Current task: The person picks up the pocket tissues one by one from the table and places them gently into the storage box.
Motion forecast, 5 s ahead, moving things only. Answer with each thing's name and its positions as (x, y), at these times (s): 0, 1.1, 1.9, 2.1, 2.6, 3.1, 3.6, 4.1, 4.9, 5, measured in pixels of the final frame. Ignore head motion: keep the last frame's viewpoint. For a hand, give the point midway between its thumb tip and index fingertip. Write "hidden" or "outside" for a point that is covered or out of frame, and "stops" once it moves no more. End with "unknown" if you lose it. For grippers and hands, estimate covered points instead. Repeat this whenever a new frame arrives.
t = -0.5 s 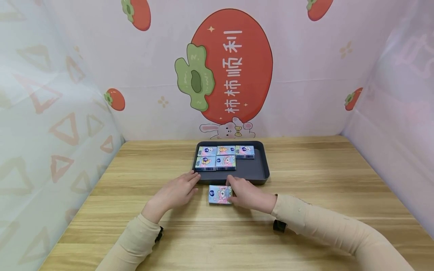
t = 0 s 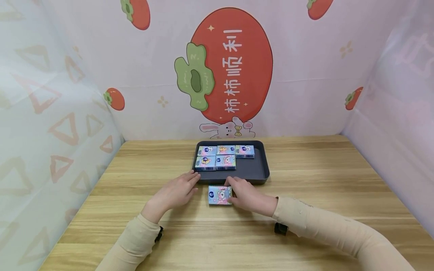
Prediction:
blue cartoon pocket tissue pack: (220, 196) (220, 198) (220, 198) (220, 197) (223, 193) (227, 187) (230, 181) (233, 175) (241, 166) (242, 165)
right hand: (222, 195) (223, 195) (223, 194) (224, 193) (227, 188) (230, 183) (234, 177) (237, 171) (245, 162) (246, 160)

